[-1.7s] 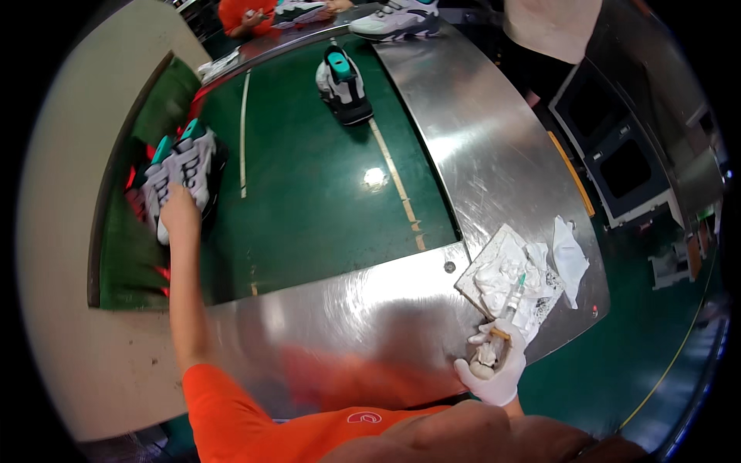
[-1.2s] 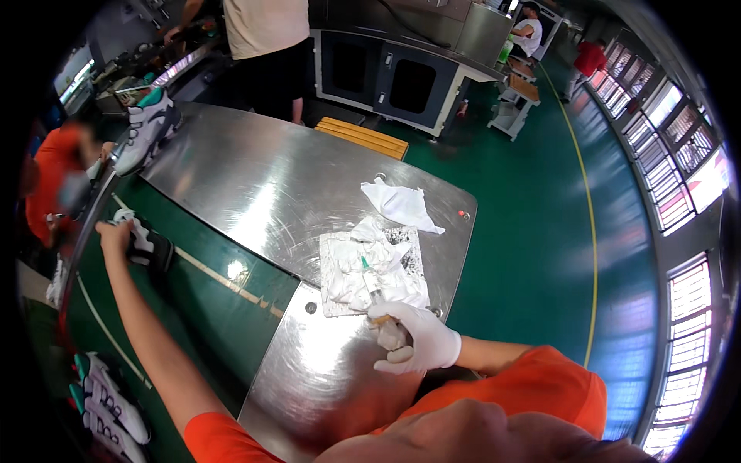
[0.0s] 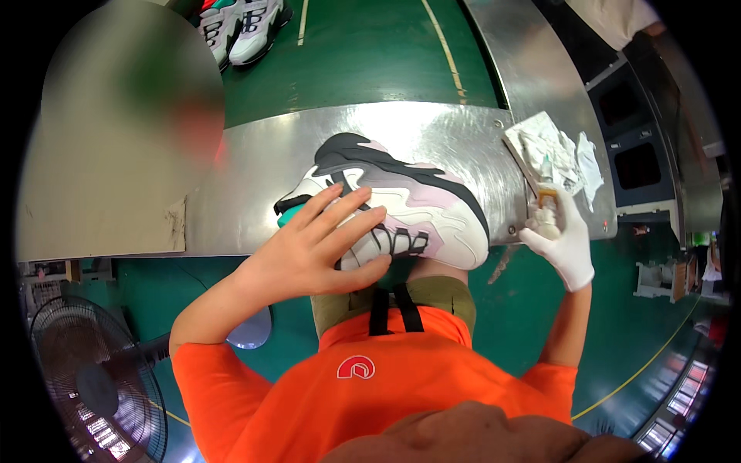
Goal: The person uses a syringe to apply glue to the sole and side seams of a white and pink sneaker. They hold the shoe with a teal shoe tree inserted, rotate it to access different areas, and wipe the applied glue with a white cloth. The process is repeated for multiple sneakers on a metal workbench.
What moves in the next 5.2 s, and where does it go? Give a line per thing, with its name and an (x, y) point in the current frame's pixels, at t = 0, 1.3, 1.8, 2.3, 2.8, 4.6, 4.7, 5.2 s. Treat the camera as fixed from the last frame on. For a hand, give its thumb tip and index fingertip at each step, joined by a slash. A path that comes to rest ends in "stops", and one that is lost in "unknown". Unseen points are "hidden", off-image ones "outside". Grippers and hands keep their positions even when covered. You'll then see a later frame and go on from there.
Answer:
glue syringe with teal tip: (545, 185) (432, 153) (569, 189) (418, 145) (418, 150) (490, 180) (496, 188) (507, 209)
left hand: (354, 257)/(379, 256) (369, 241)/(379, 233) (351, 232)/(380, 225) (366, 234)/(384, 227) (372, 234)/(384, 225) (356, 229)/(373, 220) (353, 231)/(370, 219) (360, 245)/(378, 235)
right hand: (533, 228)/(547, 186) (555, 206)/(469, 152) (550, 239)/(565, 195) (538, 179)/(450, 153) (559, 185)/(453, 156) (601, 218)/(511, 193) (603, 231)/(515, 200) (597, 267)/(518, 220)

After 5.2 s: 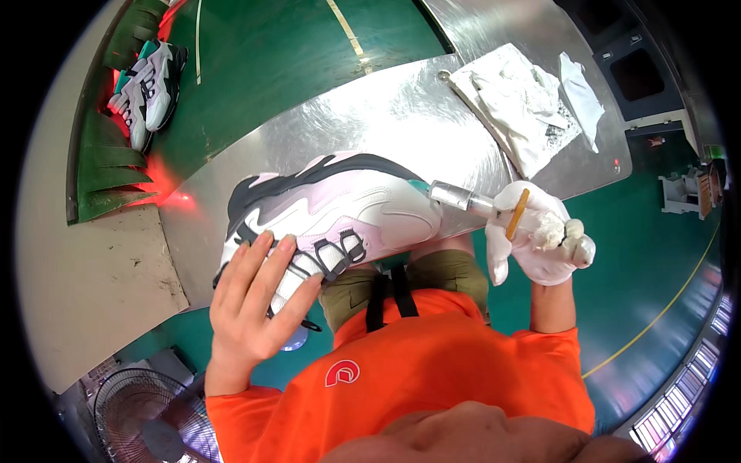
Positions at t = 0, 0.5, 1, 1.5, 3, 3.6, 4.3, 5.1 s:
glue syringe with teal tip: (459, 199) (468, 214) (476, 229) (480, 236) (433, 217) (236, 148) (210, 133) (378, 136)
white and pink sneaker: (324, 220) (336, 233) (334, 236) (331, 237) (324, 189) (230, 198) (241, 177) (266, 187)
left hand: (302, 285)/(312, 275) (327, 302)/(333, 296) (331, 304)/(336, 297) (326, 305)/(337, 298) (409, 177)/(413, 153) (149, 152)/(185, 73) (149, 146)/(173, 118) (259, 174)/(241, 152)
right hand: (597, 261)/(484, 203) (578, 269)/(487, 215) (574, 290)/(505, 231) (572, 313)/(501, 245) (438, 325)/(429, 261) (430, 344)/(299, 191) (315, 215)/(252, 117) (347, 243)/(374, 165)

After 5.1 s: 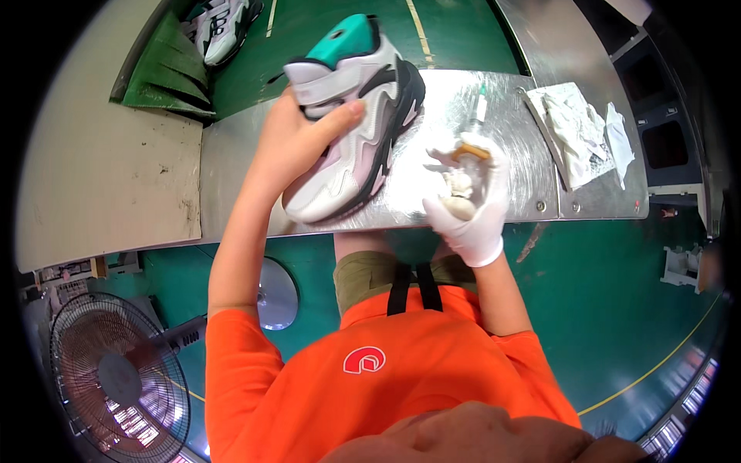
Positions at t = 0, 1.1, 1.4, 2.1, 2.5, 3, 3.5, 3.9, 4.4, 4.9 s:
glue syringe with teal tip: (479, 113) (441, 93) (476, 88) (460, 76) (483, 75) (489, 79) (495, 85) (567, 124) (581, 157) (574, 151)
white and pink sneaker: (353, 127) (359, 132) (354, 124) (364, 110) (370, 114) (378, 112) (377, 112) (318, 64) (256, 39) (236, 51)
left hand: (358, 111)/(337, 91) (361, 114)/(340, 97) (348, 102)/(332, 91) (362, 129)/(325, 103) (372, 132)/(324, 104) (382, 131)/(336, 101) (373, 112)/(340, 89) (303, 40)/(288, 41) outside outside
right hand: (422, 198)/(468, 136) (389, 181)/(426, 123) (414, 163)/(460, 110) (423, 105)/(456, 81) (431, 103)/(469, 77) (436, 105)/(475, 81) (457, 101)/(484, 83) (507, 146)/(553, 119) (522, 190)/(568, 164) (520, 177)/(560, 156)

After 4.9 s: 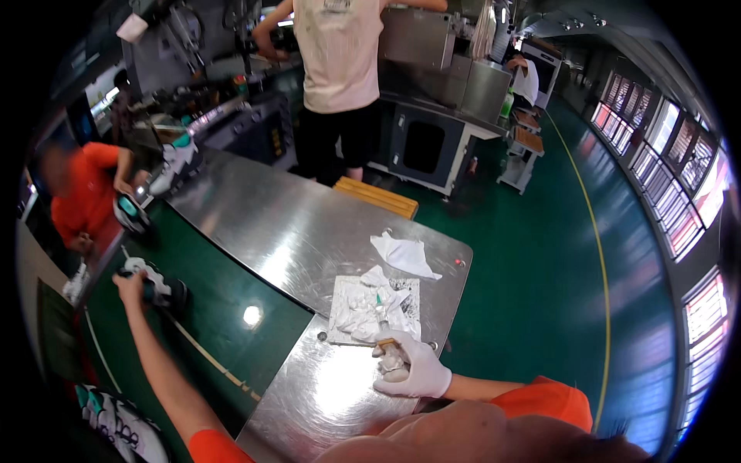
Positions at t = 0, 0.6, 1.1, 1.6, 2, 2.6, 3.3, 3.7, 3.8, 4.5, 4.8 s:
glue syringe with teal tip: (383, 324) (364, 330) (374, 338) (314, 458) (310, 461) outside (325, 454) (340, 444) (348, 440) (384, 408) (396, 401)
white and pink sneaker: (154, 286) (289, 459) (329, 458) (325, 462) (326, 462) (324, 461) (326, 461) (325, 462) (326, 461) outside outside
left hand: (139, 267)/(122, 268) outside outside outside outside outside outside outside outside outside outside
right hand: (377, 385)/(380, 339) (371, 372)/(362, 334) (403, 369)/(382, 339) (408, 454)/(335, 442) (397, 457)/(328, 448) outside/(328, 446) (394, 458)/(345, 429) (418, 438)/(360, 419) (426, 429)/(366, 416) (479, 368)/(403, 391) (488, 359)/(413, 385)

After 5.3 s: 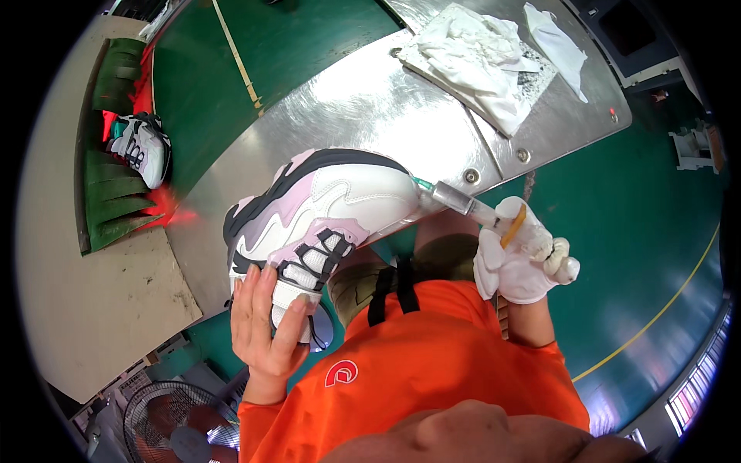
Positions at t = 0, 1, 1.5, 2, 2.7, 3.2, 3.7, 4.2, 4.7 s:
glue syringe with teal tip: (460, 201) (442, 208) (415, 201) (420, 197) (172, 197) outside (395, 63) (218, 150) (217, 161)
white and pink sneaker: (315, 222) (314, 196) (313, 166) (285, 186) (166, 218) (224, 182) (277, 218) (239, 247) (222, 250)
left hand: (303, 301)/(300, 291) (269, 283)/(267, 249) (217, 236)/(247, 151) (377, 165)/(385, 140) (102, 195)/(118, 141) (199, 106)/(211, 47) (247, 253)/(217, 222) (223, 276)/(210, 283) (221, 277)/(204, 282)
right hand: (578, 276)/(492, 205) (479, 332)/(452, 243) (421, 309)/(413, 251) (446, 319)/(426, 246) (271, 310)/(193, 233) (168, 65)/outside (405, 131)/(409, 74) (263, 203)/(233, 163) (260, 211)/(242, 188)

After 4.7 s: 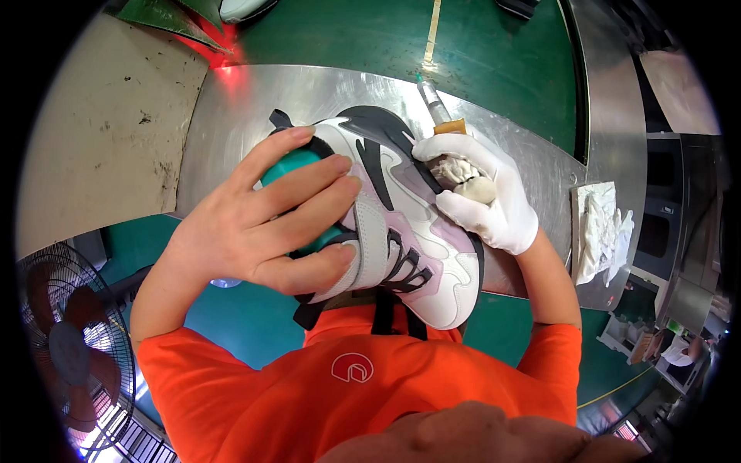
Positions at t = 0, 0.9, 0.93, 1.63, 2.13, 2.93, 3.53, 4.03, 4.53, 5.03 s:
glue syringe with teal tip: (434, 104) (430, 102) (430, 100) (428, 102) (437, 98) (484, 108) (500, 102) (618, 233) (597, 238) (610, 264)
white and pink sneaker: (394, 218) (395, 216) (396, 216) (388, 216) (383, 213) (380, 215) (387, 207) outside outside outside
white and pink sneaker: (518, 7) (518, 7) (518, 7) (518, 7) (518, 7) (518, 7) (518, 7) (518, 7) outside (497, 151)
left hand: (328, 229)/(342, 240) (324, 230)/(340, 246) (324, 231)/(340, 245) (323, 226)/(335, 240) (317, 229)/(328, 242) (317, 234)/(329, 239) (319, 225)/(339, 214) outside outside (438, 195)/(478, 195)
right hand: (438, 203)/(428, 155) (436, 198)/(429, 157) (436, 198)/(429, 158) (430, 197)/(428, 173) (446, 179)/(432, 145) (442, 163)/(446, 145) (455, 156)/(469, 127) (596, 275)/(616, 227) (591, 313)/(594, 260) (569, 302)/(602, 263)

